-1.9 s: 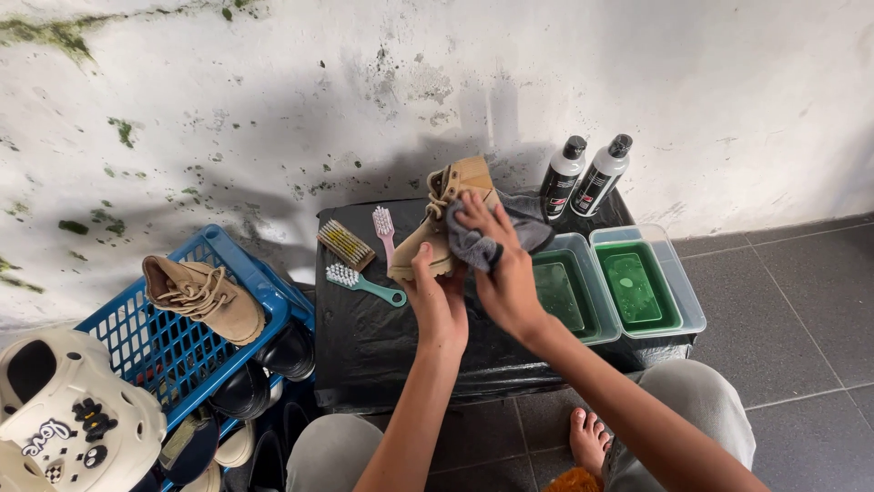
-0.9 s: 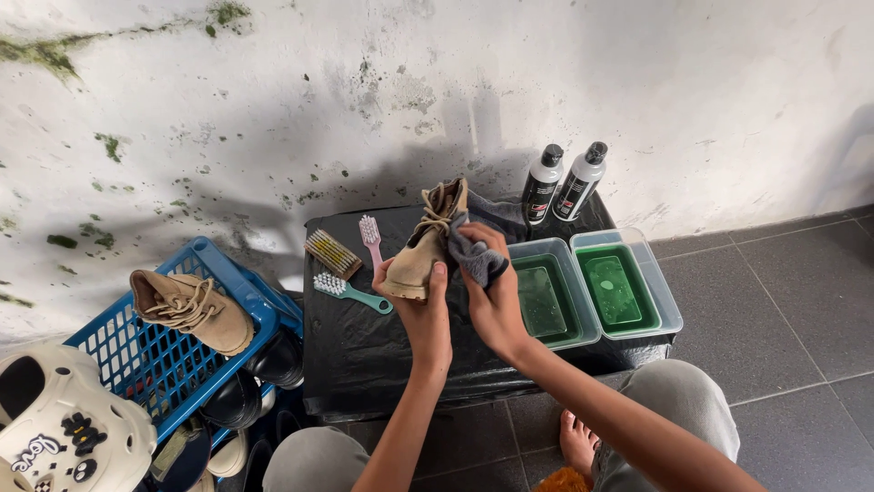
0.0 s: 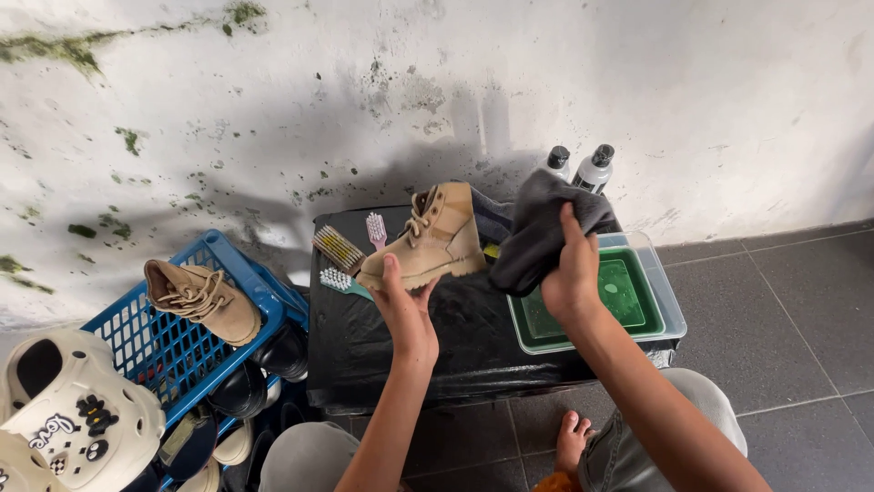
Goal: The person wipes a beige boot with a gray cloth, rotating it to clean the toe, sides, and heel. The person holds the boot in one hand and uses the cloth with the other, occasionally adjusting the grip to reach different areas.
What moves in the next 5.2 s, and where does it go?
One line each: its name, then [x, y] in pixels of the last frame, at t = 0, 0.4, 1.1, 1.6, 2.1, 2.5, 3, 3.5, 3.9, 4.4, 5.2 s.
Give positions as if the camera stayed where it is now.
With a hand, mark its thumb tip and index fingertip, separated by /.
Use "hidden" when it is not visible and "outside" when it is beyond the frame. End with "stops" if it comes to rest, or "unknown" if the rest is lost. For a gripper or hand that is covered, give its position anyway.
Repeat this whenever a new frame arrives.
beige lace-up boot: [432, 241] [437, 227] [433, 243] [440, 242] [428, 241] [447, 245] [444, 237] [448, 289] [438, 289] [442, 288] [446, 289]
gray wiping cloth: [546, 227] [469, 283] [472, 271] [509, 253] [468, 298] [496, 275] [545, 230] [476, 276] [458, 298] [474, 281] [486, 270]
left hand: [389, 247]/[366, 258] [424, 242]/[392, 246] [442, 260]/[399, 256] [433, 256]/[399, 253] [428, 259]/[391, 256] [469, 269]/[414, 257] [470, 266]/[431, 242] [468, 308]/[452, 265] [468, 315]/[444, 250] [461, 306]/[440, 252] [470, 308]/[444, 255]
right hand: [569, 202]/[567, 217] [447, 292]/[432, 252] [464, 277]/[452, 243] [509, 235]/[512, 210] [470, 266]/[480, 261] [481, 246]/[493, 257] [562, 214]/[570, 219] [468, 276]/[455, 260] [449, 302]/[438, 273] [454, 282]/[441, 265] [488, 257]/[475, 235]

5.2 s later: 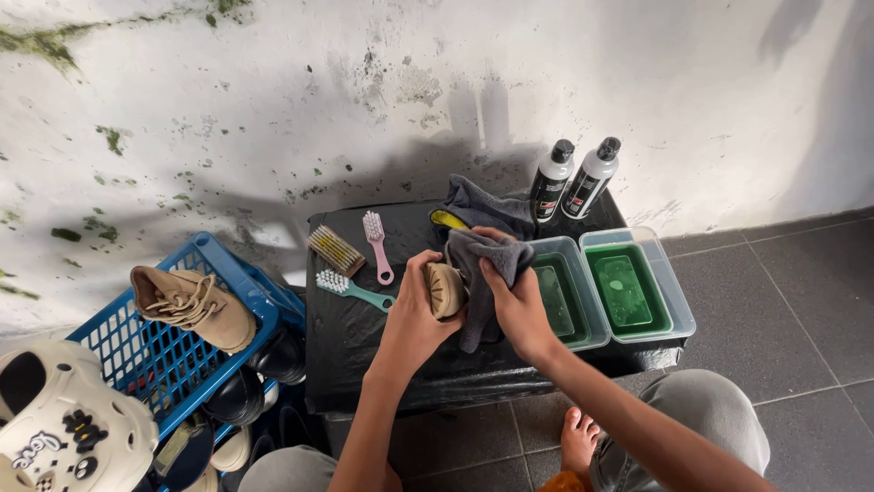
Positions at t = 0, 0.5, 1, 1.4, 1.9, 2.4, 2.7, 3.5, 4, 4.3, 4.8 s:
beige lace-up boot: [442, 290] [441, 292] [457, 290] [432, 285] [446, 281] [442, 286] [433, 279] [412, 270] [397, 277] [416, 279] [417, 285]
gray wiping cloth: [483, 271] [473, 275] [503, 258] [458, 290] [504, 261] [473, 271] [474, 264] [483, 254] [520, 247] [487, 262] [484, 271]
left hand: [467, 309]/[440, 256] [467, 313]/[442, 258] [472, 305]/[442, 257] [461, 302]/[433, 251] [471, 296]/[433, 255] [463, 310]/[436, 248] [457, 305]/[410, 237] [435, 270]/[387, 247] [358, 260]/[345, 248] [374, 253]/[392, 239] [380, 245]/[405, 230]
right hand: [486, 258]/[472, 235] [453, 270]/[445, 244] [491, 257]/[482, 229] [454, 298]/[435, 264] [498, 230]/[505, 229] [456, 277]/[444, 251] [458, 256]/[449, 234] [459, 215]/[471, 212] [493, 202]/[512, 201] [468, 243]/[463, 219] [444, 270]/[442, 233]

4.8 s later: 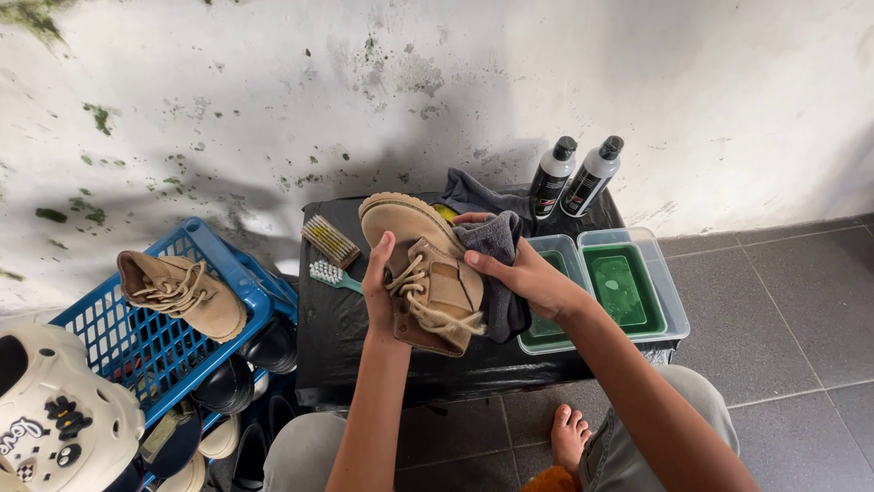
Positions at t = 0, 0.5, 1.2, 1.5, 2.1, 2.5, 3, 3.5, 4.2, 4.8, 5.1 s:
beige lace-up boot: [425, 272] [427, 274] [428, 273] [428, 273] [429, 266] [432, 235] [430, 213] [441, 203] [444, 190] [388, 177] [436, 171]
gray wiping cloth: [496, 260] [499, 265] [500, 265] [500, 265] [497, 263] [499, 252] [503, 246] [514, 234] [563, 188] [474, 248] [559, 189]
left hand: [389, 229]/[414, 216] [401, 232]/[421, 215] [390, 236]/[412, 223] [390, 234]/[412, 223] [399, 226]/[406, 217] [389, 217]/[409, 202] [444, 248]/[415, 205] [448, 251]/[419, 204] [451, 237]/[412, 189] [396, 222]/[349, 193] [443, 237]/[398, 190]
right hand: [456, 257]/[453, 220] [459, 251]/[456, 219] [461, 248]/[454, 220] [460, 251]/[454, 222] [463, 247]/[458, 228] [467, 222]/[472, 223] [471, 219]/[482, 202] [484, 217]/[486, 189] [573, 187]/[595, 147] [460, 260]/[446, 230] [571, 203]/[589, 176]

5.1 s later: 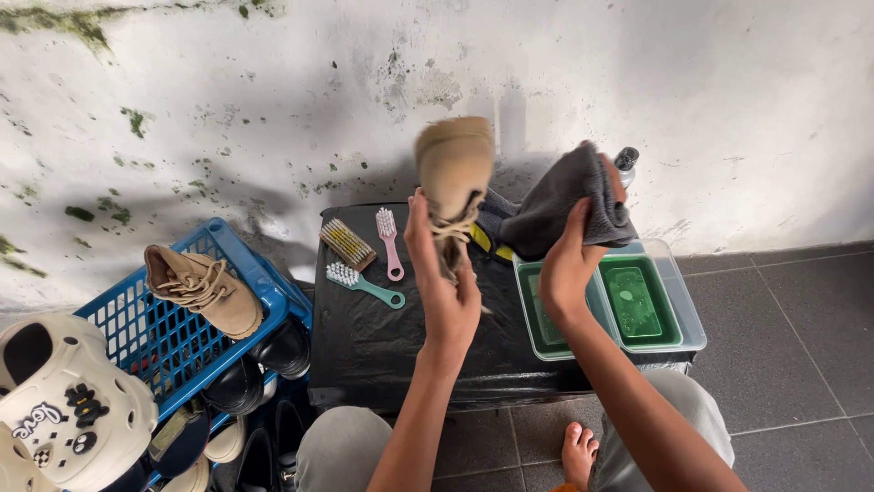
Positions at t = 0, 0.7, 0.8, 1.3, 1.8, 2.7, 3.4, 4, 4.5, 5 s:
beige lace-up boot: [453, 184] [456, 195] [456, 205] [451, 249] [437, 254] [434, 251] [423, 252] [397, 260] [429, 248] [428, 201]
gray wiping cloth: [568, 205] [503, 268] [529, 242] [469, 257] [450, 253] [454, 246] [449, 241] [428, 255] [491, 205] [559, 165]
left hand: [458, 247]/[419, 201] [454, 268]/[436, 204] [451, 270]/[438, 206] [440, 280]/[436, 241] [421, 263]/[418, 232] [431, 255]/[421, 228] [429, 261]/[415, 230] [411, 274]/[388, 244] [417, 258]/[411, 232] [411, 218]/[396, 197]
right hand: [580, 219]/[598, 194] [496, 259]/[475, 233] [533, 224]/[521, 207] [480, 260]/[456, 245] [462, 254]/[439, 234] [460, 248]/[432, 229] [463, 251]/[443, 233] [440, 264]/[422, 249] [513, 188]/[507, 177] [605, 137]/[563, 140]

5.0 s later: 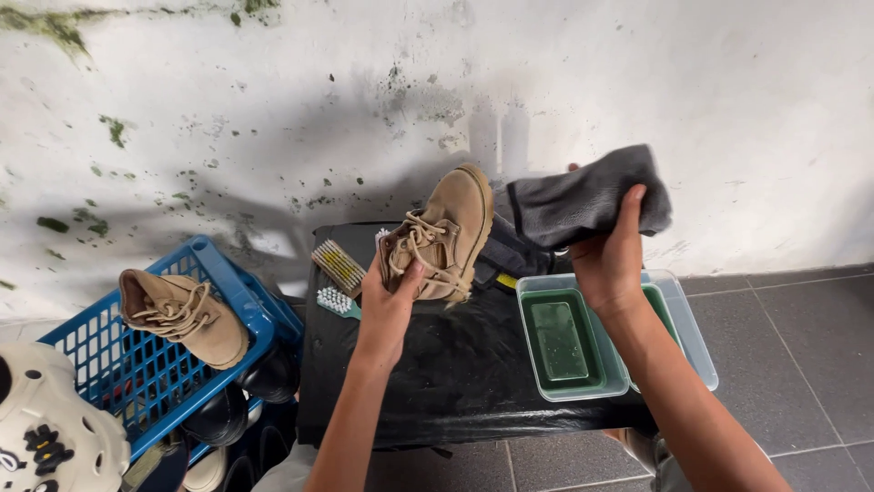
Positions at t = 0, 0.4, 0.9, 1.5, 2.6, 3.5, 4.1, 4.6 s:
beige lace-up boot: [441, 236] [469, 242] [471, 288] [482, 283] [435, 248] [407, 236] [419, 248] [417, 254]
gray wiping cloth: [587, 201] [526, 230] [492, 247] [537, 233] [527, 245] [490, 250] [493, 266] [492, 280]
left hand: [424, 257]/[405, 230] [436, 280]/[432, 249] [468, 294]/[457, 254] [483, 258]/[449, 218] [418, 242]/[398, 242] [388, 243]/[380, 232] [418, 272]/[414, 264] [390, 248]/[400, 232]
right hand: [642, 175]/[590, 173] [507, 237]/[500, 195] [474, 259]/[445, 223] [518, 226]/[503, 196] [510, 268]/[501, 231] [502, 253]/[481, 244] [476, 271]/[477, 262] [478, 275]/[500, 290]

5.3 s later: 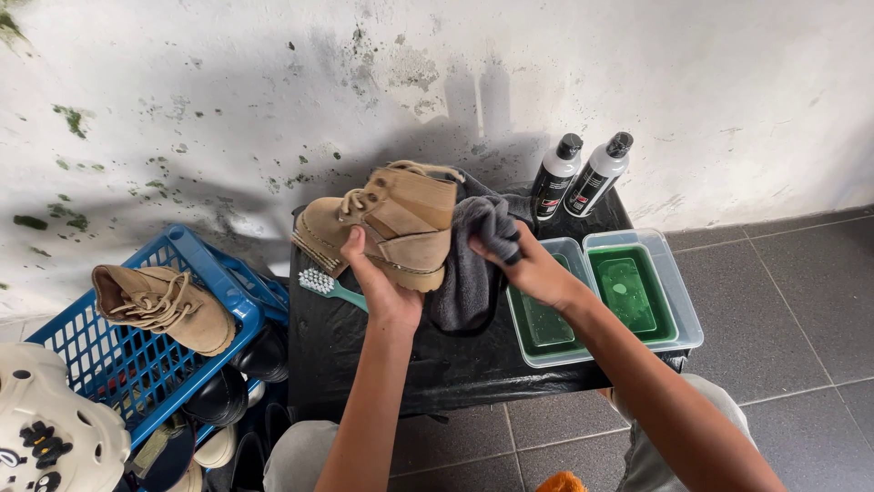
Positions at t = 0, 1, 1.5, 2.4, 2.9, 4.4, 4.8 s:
beige lace-up boot: [388, 225] [394, 248] [398, 253] [401, 259] [371, 254] [395, 266] [411, 269]
gray wiping cloth: [472, 257] [479, 219] [484, 239] [494, 249] [464, 244] [503, 241] [492, 240]
left hand: [355, 224]/[371, 208] [354, 229]/[386, 205] [362, 240]/[402, 208] [369, 242]/[398, 219] [330, 238]/[360, 212] [365, 254]/[422, 217] [383, 255]/[437, 226]
right hand: [469, 245]/[465, 245] [533, 280]/[471, 168] [496, 215]/[506, 157] [523, 209]/[523, 157] [490, 221]/[487, 172] [570, 186]/[502, 181] [496, 205]/[482, 176]

